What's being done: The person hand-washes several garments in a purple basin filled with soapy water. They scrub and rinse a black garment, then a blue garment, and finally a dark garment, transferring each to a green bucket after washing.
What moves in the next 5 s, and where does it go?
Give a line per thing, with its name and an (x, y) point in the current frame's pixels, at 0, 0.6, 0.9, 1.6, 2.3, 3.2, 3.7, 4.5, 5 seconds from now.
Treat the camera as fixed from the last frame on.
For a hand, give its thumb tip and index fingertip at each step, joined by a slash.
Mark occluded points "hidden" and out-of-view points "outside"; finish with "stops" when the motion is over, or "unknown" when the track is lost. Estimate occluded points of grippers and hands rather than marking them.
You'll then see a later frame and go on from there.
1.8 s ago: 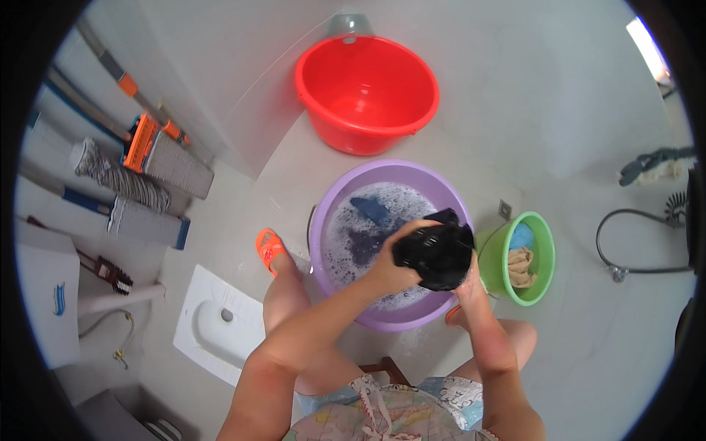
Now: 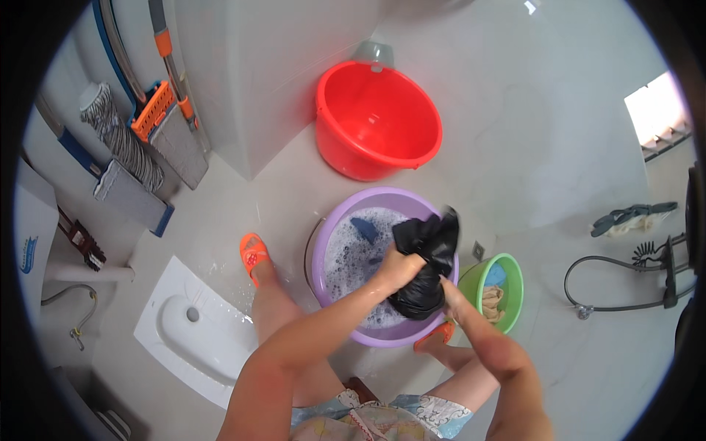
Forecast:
black garment: (424, 268) (419, 300) (421, 288) (535, 288) (481, 292) (464, 310) (497, 304) stops
blue jeans: (365, 232) (365, 232) (365, 232) (365, 232) (365, 232) (365, 232) (365, 232) (380, 285) (403, 284)
left hand: (436, 262)/(440, 251) (422, 261)/(429, 267) (403, 241)/(410, 245) (490, 283)/(481, 269) (468, 318)/(469, 308) (427, 298)/(425, 290) (372, 239)/(367, 232) (373, 226)/(370, 218) (370, 229)/(361, 219)
right hand: (431, 263)/(424, 271) (399, 224)/(401, 241) (404, 218)/(411, 199) (517, 304)/(539, 297) (458, 311)/(467, 285) (449, 309)/(448, 303) (388, 277)/(387, 242) (371, 297)/(383, 298) (451, 274)/(473, 277)

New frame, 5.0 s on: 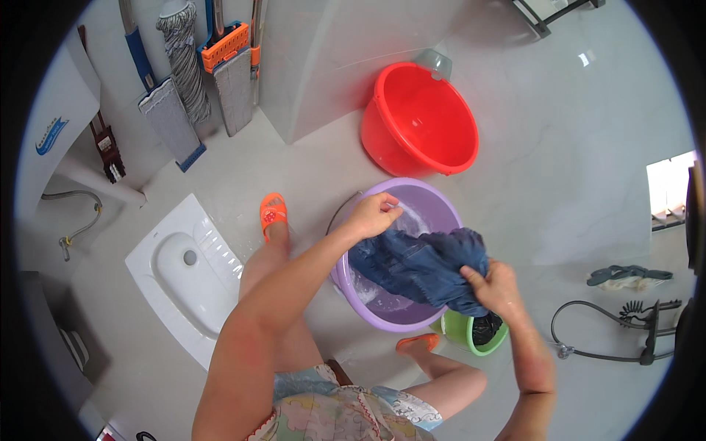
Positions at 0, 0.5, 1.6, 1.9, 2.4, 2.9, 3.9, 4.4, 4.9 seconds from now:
blue jeans: (421, 267) (481, 256) (392, 248) (418, 262) (428, 261) (409, 266) (367, 262) (475, 253) (605, 218)
left hand: (400, 212)/(392, 203) (395, 200)/(406, 224) (404, 201)/(409, 206) (417, 215)/(399, 192) (432, 228)/(436, 214) (377, 241)/(385, 232) (349, 243)/(344, 237) (481, 170)/(488, 160) unknown
right hand: (464, 270)/(481, 279) (573, 223)/(562, 239) (405, 271)/(408, 262) (470, 260)/(472, 251) (462, 270)/(461, 261) (439, 280)/(441, 264) (394, 285)/(393, 280) (554, 267)/(550, 233) unknown

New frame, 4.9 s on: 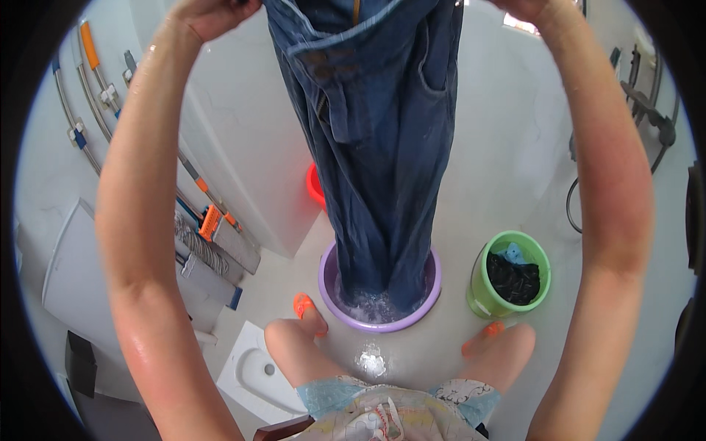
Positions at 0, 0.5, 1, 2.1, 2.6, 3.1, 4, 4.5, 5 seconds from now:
blue jeans: (375, 143) (380, 274) (378, 292) (375, 258) (391, 284) (393, 288) (373, 293) (383, 260) (382, 176)
left hand: outside (344, 279)/(346, 269) (377, 305)/(377, 295) (324, 257)/(312, 249) (356, 251)/(370, 256) (364, 253)/(374, 263) (376, 321)/(379, 308) (363, 205)/(363, 183) outside
right hand: outside (416, 269)/(410, 257) (396, 301)/(395, 298) (431, 255)/(429, 245) (352, 265)/(361, 261) (361, 260)/(368, 264) (380, 316)/(383, 311) (392, 218)/(392, 210) outside/(382, 5)

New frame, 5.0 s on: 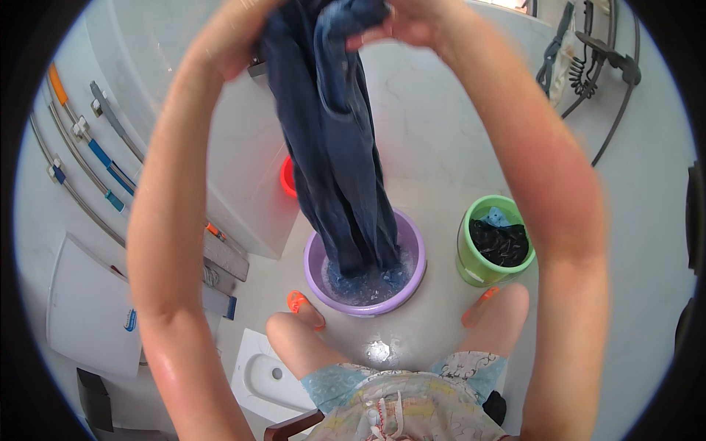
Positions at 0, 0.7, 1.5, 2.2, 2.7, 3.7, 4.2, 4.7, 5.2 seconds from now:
blue jeans: (336, 149) (371, 296) (352, 165) (259, 177) (368, 242) (362, 262) (371, 271) (380, 297) (359, 255)
left hand: outside (367, 295)/(362, 280) (337, 71)/(326, 58) (221, 59)/(211, 59) (337, 242)/(315, 222) (356, 236)/(367, 238) (378, 253)/(367, 256) (379, 300)/(376, 288) (340, 244)/(364, 238)
right hand: outside (370, 307)/(373, 291) (394, 257)/(394, 272) (394, 235)/(385, 233) (382, 189)/(382, 186) (355, 225)/(368, 227) (373, 261)/(376, 244) (385, 277)/(394, 274) (333, 277)/(337, 265)

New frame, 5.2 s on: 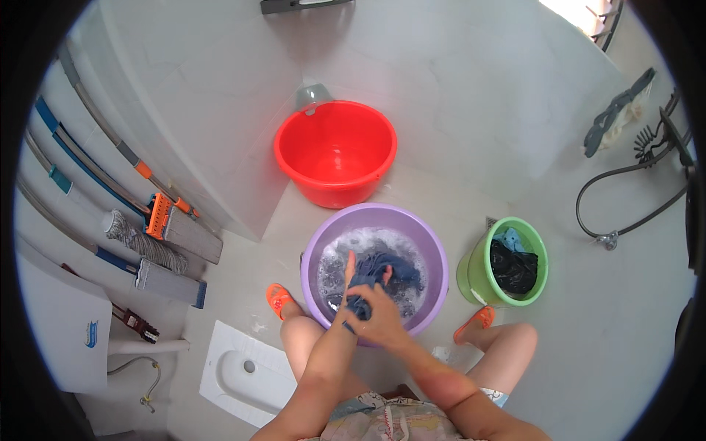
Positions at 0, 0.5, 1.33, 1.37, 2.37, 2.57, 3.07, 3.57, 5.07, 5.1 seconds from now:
blue jeans: (377, 278) (388, 268) (382, 284) (386, 284) (382, 270) (380, 275) (399, 246) (464, 144) (382, 292) (380, 293)
left hand: (350, 254)/(379, 250) (362, 260)/(378, 257) (371, 278)/(377, 281) (370, 274)/(378, 278) (374, 267)/(363, 272) (375, 279)/(377, 288) (360, 259)/(348, 251) (433, 253)/(390, 197) (368, 306)/(366, 245) (368, 311)/(368, 255)
right hand: (348, 310)/(353, 293) (351, 250)/(363, 249) (386, 267)/(392, 263) (387, 262)/(393, 260) (391, 277)/(407, 276) (391, 286)/(402, 280) (414, 181)/(427, 175) unknown

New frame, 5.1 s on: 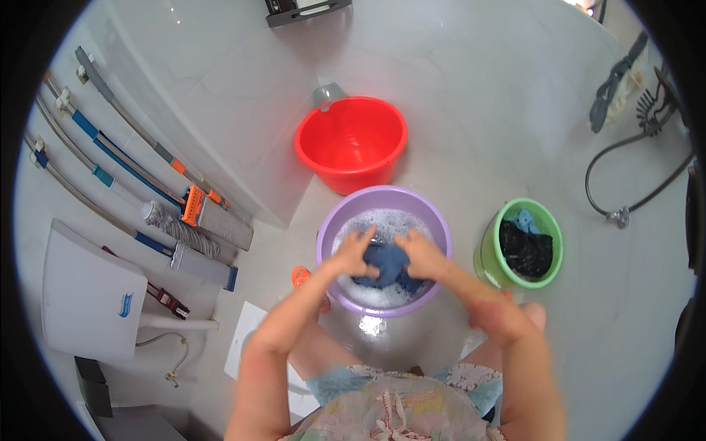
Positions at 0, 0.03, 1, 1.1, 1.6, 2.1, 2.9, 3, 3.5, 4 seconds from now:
blue jeans: (386, 265) (386, 267) (391, 259) (391, 251) (385, 261) (405, 245) (389, 234) (387, 234) (373, 247) (360, 246)
left hand: (374, 278)/(373, 223) (376, 284)/(376, 232) (369, 260)/(365, 274) (363, 253)/(364, 279) (361, 253)/(397, 243) (366, 240)/(385, 228) (371, 230)/(386, 225) (370, 228)/(385, 222) (342, 218)/(364, 208) (339, 257)/(356, 262)
right hand: (408, 266)/(396, 245) (404, 276)/(396, 253) (414, 240)/(409, 236) (414, 221)/(406, 217) (386, 317)/(375, 306) (446, 246)/(458, 192) (389, 270)/(392, 284) (383, 276)/(384, 288) (402, 300)/(419, 259) (341, 322)/(326, 319)

